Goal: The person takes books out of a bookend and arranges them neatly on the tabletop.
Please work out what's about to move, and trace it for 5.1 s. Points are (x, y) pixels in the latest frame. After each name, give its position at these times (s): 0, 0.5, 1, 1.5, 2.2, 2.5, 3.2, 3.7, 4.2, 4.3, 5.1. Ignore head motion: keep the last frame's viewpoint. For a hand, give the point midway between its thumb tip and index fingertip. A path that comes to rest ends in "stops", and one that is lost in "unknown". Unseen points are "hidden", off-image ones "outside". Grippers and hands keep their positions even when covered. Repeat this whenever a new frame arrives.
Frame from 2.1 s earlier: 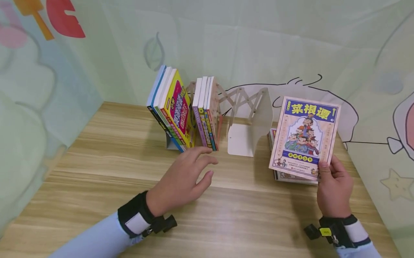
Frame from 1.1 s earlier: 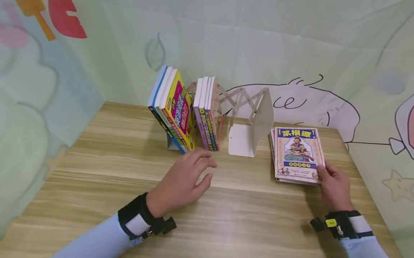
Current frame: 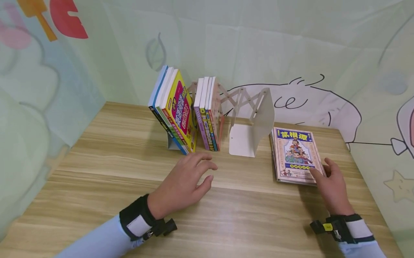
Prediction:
left hand: (207, 172) (207, 171) (208, 169) (207, 170) (207, 155) (205, 147) (205, 122) (206, 121) (207, 124) (206, 126) (203, 130)
right hand: (311, 161) (302, 159) (267, 166) (244, 176) (243, 180) (243, 180) (244, 181) stops

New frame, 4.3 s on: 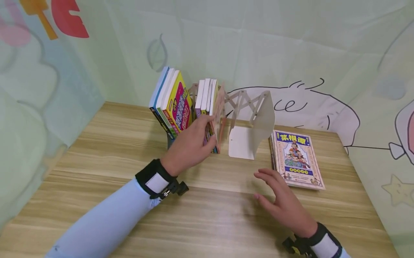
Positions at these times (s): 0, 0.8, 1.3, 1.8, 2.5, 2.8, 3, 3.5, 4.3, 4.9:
pink illustrated book (西游记): (217, 118) (217, 119) (216, 120) (215, 123) (211, 128) (216, 138) (219, 143) (236, 168) (249, 195) (250, 196)
left hand: (207, 128) (204, 132) (202, 137) (198, 137) (187, 146) (190, 154) (192, 161) (206, 186) (216, 211) (217, 208)
right hand: (245, 184) (246, 185) (246, 185) (247, 185) (247, 184) (246, 184) (246, 183) (248, 181) (252, 181) (255, 190)

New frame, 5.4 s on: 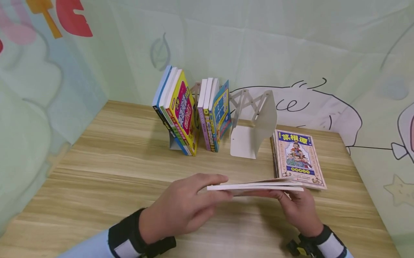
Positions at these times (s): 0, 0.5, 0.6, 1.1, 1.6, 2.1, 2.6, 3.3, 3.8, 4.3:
pink illustrated book (西游记): (256, 187) (284, 162) (288, 155) (316, 139) (310, 148) (302, 157) stops
left hand: (218, 199) (211, 186) (209, 185) stops
right hand: (263, 187) (282, 175) (287, 171) (318, 160) (325, 161) (318, 164) (312, 163) (308, 165) (273, 174) (250, 180)

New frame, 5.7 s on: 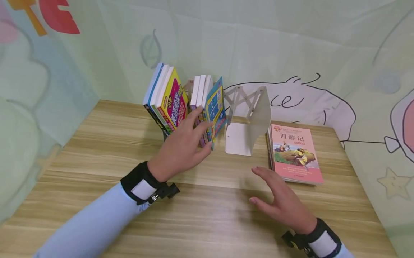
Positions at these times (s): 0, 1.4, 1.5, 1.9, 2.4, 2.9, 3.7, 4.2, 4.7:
blue book with yellow title panel (直播课堂): (215, 112) (214, 118) (213, 118) (212, 120) (210, 121) (208, 128) (241, 177) (244, 186) (257, 170)
left hand: (204, 133) (201, 129) (202, 130) (196, 130) (192, 134) (185, 147) (212, 188) (217, 195) (209, 183)
right hand: (243, 183) (243, 184) (243, 184) (243, 184) (243, 183) (244, 181) (252, 173) (254, 183) (265, 177)

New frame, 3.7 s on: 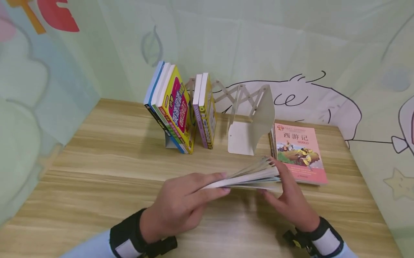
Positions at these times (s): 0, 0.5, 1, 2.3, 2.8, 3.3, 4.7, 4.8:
blue book with yellow title panel (直播课堂): (245, 179) (247, 188) (260, 170) (312, 143) (303, 149) stops
left hand: (214, 191) (220, 198) (211, 184) (211, 185) (209, 185) (209, 187) (210, 179) (210, 179)
right hand: (255, 174) (258, 183) (268, 177) (320, 158) (318, 160) (313, 159) (274, 167) (268, 169)

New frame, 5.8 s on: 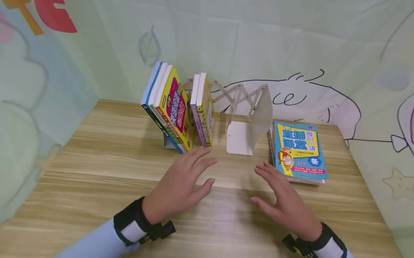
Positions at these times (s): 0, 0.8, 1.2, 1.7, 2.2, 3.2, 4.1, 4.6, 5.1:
thick yellow book: (206, 110) (206, 110) (209, 107) (209, 111) (217, 117) (206, 127) (230, 190) (241, 208) (236, 194)
left hand: (208, 169) (204, 115) (204, 118) (203, 124) (204, 133) (187, 149) (204, 206) (210, 223) (210, 207)
right hand: (244, 183) (245, 188) (245, 189) (244, 190) (245, 190) (248, 187) (263, 177) (253, 193) (257, 192)

